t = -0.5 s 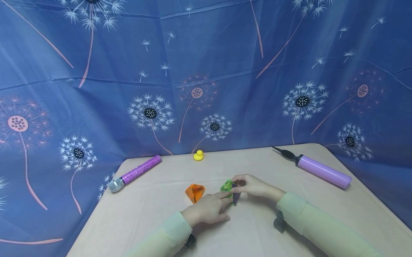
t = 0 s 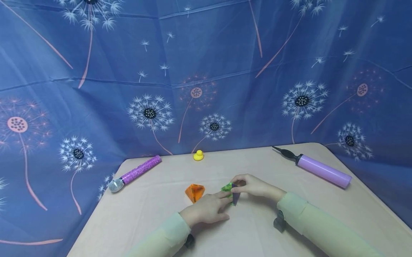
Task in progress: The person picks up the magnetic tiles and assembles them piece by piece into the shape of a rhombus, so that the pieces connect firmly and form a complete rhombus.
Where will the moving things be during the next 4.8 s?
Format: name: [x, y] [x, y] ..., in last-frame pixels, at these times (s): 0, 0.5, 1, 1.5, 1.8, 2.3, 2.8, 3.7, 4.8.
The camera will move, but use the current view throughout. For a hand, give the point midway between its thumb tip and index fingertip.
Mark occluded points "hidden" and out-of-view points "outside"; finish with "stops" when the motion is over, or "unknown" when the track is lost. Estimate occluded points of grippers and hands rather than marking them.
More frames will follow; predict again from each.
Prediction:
orange magnetic tile piece: [195, 193] [197, 194] [196, 194] [203, 193] [211, 192] [218, 190] [220, 190] [222, 190] [224, 189]
left hand: [235, 210] [206, 185] [197, 195] [204, 193] [212, 192] [219, 191] [221, 191] [223, 188] [225, 189]
right hand: [235, 190] [237, 194] [237, 195] [238, 193] [238, 191] [239, 189] [240, 189] [239, 186] [239, 182]

